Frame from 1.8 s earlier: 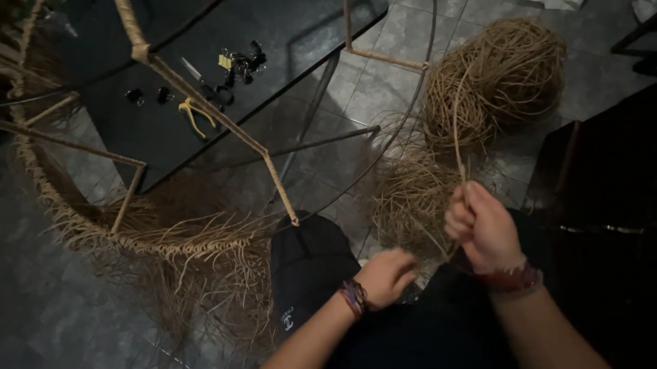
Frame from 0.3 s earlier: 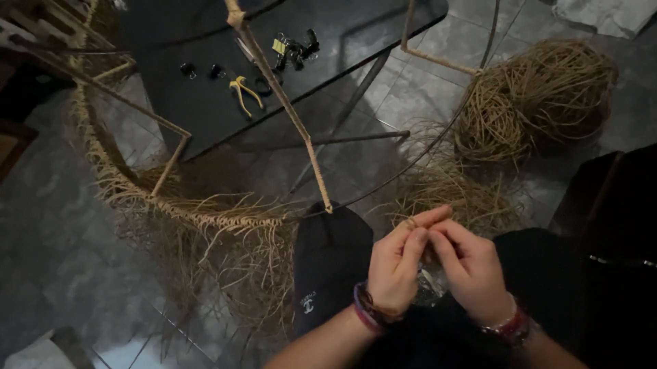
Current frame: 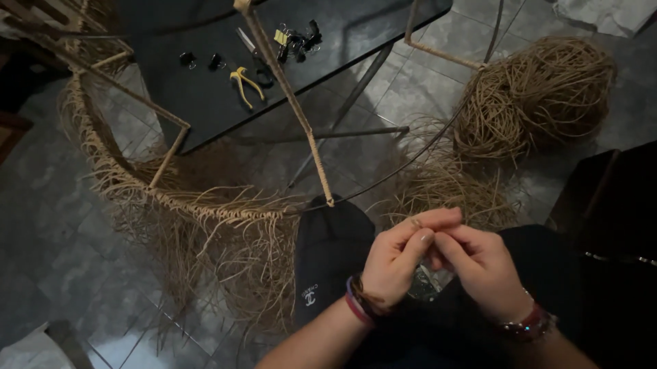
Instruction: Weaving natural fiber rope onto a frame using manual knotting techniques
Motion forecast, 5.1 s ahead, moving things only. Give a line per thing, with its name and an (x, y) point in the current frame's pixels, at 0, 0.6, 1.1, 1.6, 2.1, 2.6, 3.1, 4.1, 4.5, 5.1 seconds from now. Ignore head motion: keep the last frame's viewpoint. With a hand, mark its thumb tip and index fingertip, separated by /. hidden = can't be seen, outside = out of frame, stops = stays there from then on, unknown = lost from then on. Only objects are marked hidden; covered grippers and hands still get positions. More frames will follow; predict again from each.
tan fiber rope strand: (429, 234) (404, 262) (362, 257) (342, 244) (369, 264) (368, 263) (338, 246) (334, 256) (366, 254) (354, 224)
left hand: (431, 231)/(454, 220) (374, 254)/(328, 201) (312, 279)/(305, 253) (283, 281)/(272, 262) (371, 282)/(354, 232) (371, 279)/(352, 228) (284, 266)/(277, 272) (270, 267)/(259, 238) (356, 247)/(327, 212) (360, 253)/(357, 254)
right hand: (437, 234)/(436, 261) (428, 263)/(440, 264) (416, 246)/(427, 242) (409, 239)/(419, 239) (372, 272)/(364, 253) (368, 268)/(370, 254) (397, 239)/(404, 239) (374, 216)/(363, 215) (323, 195)/(334, 194) (361, 238)/(347, 238)

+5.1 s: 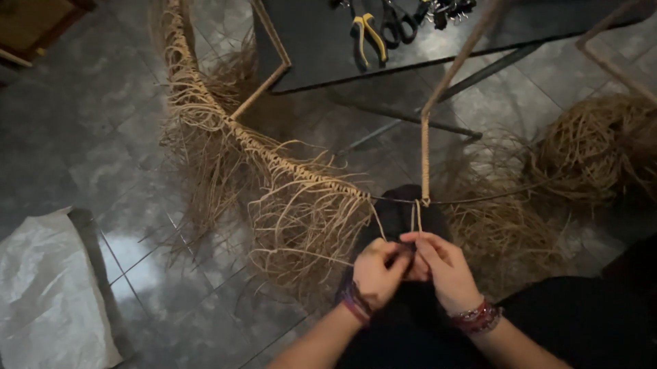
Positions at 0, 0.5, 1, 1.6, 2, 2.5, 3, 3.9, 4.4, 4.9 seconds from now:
tan fiber rope strand: (415, 223) (415, 261) (414, 291) (413, 287) (399, 286) (389, 314) (401, 300) (386, 281) (378, 282) (389, 288)
left hand: (410, 255)/(404, 254) (423, 197)/(412, 202) (408, 241)/(407, 233) (407, 240)/(404, 238) (418, 261)/(419, 283) (404, 283)/(418, 296) (392, 326)/(390, 340) (379, 272)/(370, 261) (368, 244)/(362, 226) (383, 207)/(382, 209)
right hand: (421, 242)/(404, 236) (421, 221)/(422, 205) (417, 231)/(410, 238) (408, 226)/(406, 227) (408, 220)/(403, 229) (404, 223)/(399, 229) (388, 221)/(388, 231) (383, 226)/(380, 229) (381, 223)/(384, 234) (400, 227)/(390, 212)

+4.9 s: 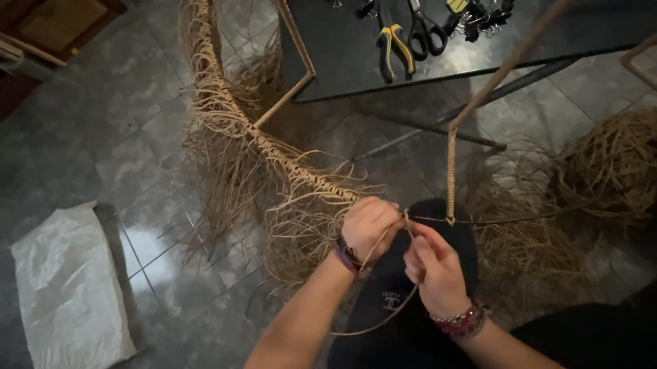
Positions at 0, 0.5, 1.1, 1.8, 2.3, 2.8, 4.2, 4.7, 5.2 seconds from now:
tan fiber rope strand: (404, 301) (373, 261) (372, 287) (385, 235) hidden hidden (557, 326) (572, 302) (569, 325)
left hand: (402, 219)/(400, 221) (395, 184)/(399, 184) (389, 244)/(402, 240) (367, 255)/(367, 249) (488, 296)/(505, 291) (556, 266)/(558, 264) (592, 273)/(574, 293) outside/(541, 361) (534, 286)/(540, 284)
right hand: (418, 239)/(408, 224) (413, 254)/(412, 260) (391, 272)/(383, 278) (395, 213)/(392, 193) (467, 292)/(463, 274) (582, 298)/(570, 288) (533, 328)/(535, 325) (636, 310)/(599, 291) outside/(639, 344)

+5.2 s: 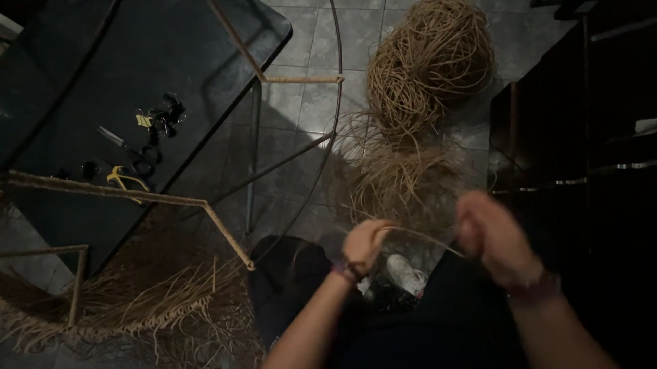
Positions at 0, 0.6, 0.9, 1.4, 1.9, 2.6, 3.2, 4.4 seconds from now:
tan fiber rope strand: (423, 237) (437, 282) (429, 300) (424, 221) (462, 214) (431, 228) (422, 211) (417, 243)
tan fiber rope strand: hidden hidden hidden hidden (446, 140) (419, 174) (423, 154) (400, 150)
left hand: (390, 228)/(395, 221) (435, 290)/(434, 283) (412, 262)/(409, 272) (406, 231)/(411, 219) (443, 192)/(442, 209) (399, 220)/(398, 231) (385, 219)/(379, 224) (397, 233)/(394, 235)
right hand: (473, 202)/(458, 214) (417, 196)/(400, 213) (404, 227)/(413, 235) (458, 171)/(446, 180) (445, 210)/(430, 219) (423, 191)/(420, 173) (430, 194)/(427, 191) (400, 202)/(407, 192)

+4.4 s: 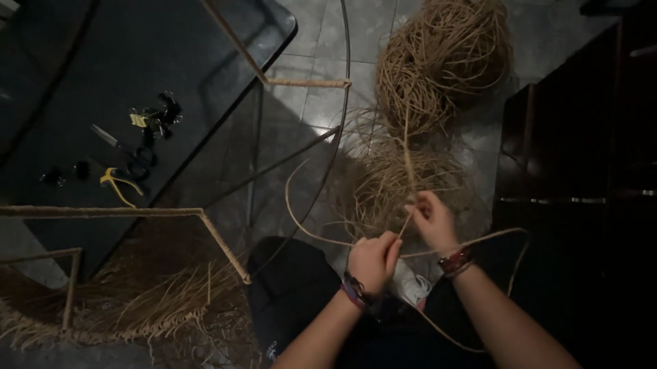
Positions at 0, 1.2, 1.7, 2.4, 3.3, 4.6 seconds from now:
tan fiber rope strand: (421, 252) (407, 220) (417, 230) (404, 239) (407, 243) (457, 181)
tan fiber rope strand: (408, 154) (417, 171) (435, 155) (421, 166) hidden hidden
left hand: (401, 242)/(398, 244) (348, 235)/(349, 221) (363, 242)/(365, 229) (372, 236)/(375, 222) (400, 250)/(405, 242) (391, 229)/(392, 226)
right hand: (404, 207)/(412, 197) (435, 210)/(440, 208) (451, 173)/(460, 169) (410, 206)/(401, 188) (421, 204)/(406, 235) (474, 155)/(464, 174)

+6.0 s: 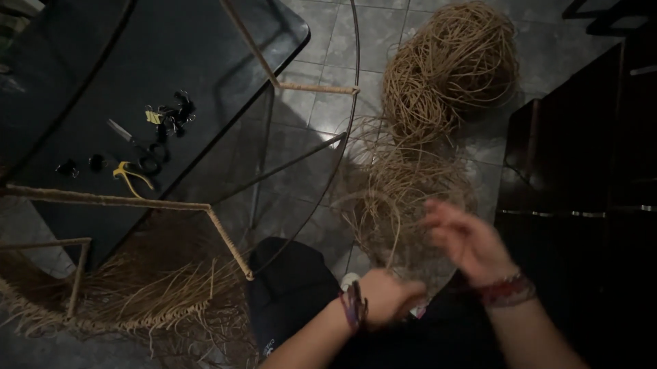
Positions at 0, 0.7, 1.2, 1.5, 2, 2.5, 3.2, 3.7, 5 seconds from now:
tan fiber rope strand: (394, 246) (420, 228) (427, 218) (409, 222) (371, 258) (347, 265) (338, 275) (327, 322) (314, 306)
left hand: (418, 299)/(417, 298) (417, 241)/(419, 237) (437, 298)/(419, 296) (371, 244)/(388, 234) (364, 254)/(386, 243) (346, 276)/(368, 281) (294, 319)/(300, 314) (330, 342)/(300, 293) (299, 335)/(290, 319)
right hand: (444, 216)/(428, 204) (424, 249)/(427, 214) (429, 199)/(401, 205) (417, 239)/(411, 258) (387, 266)/(374, 267) (368, 287)/(363, 300) (387, 258)/(395, 261) (337, 322)/(333, 311) (345, 303)/(346, 290)

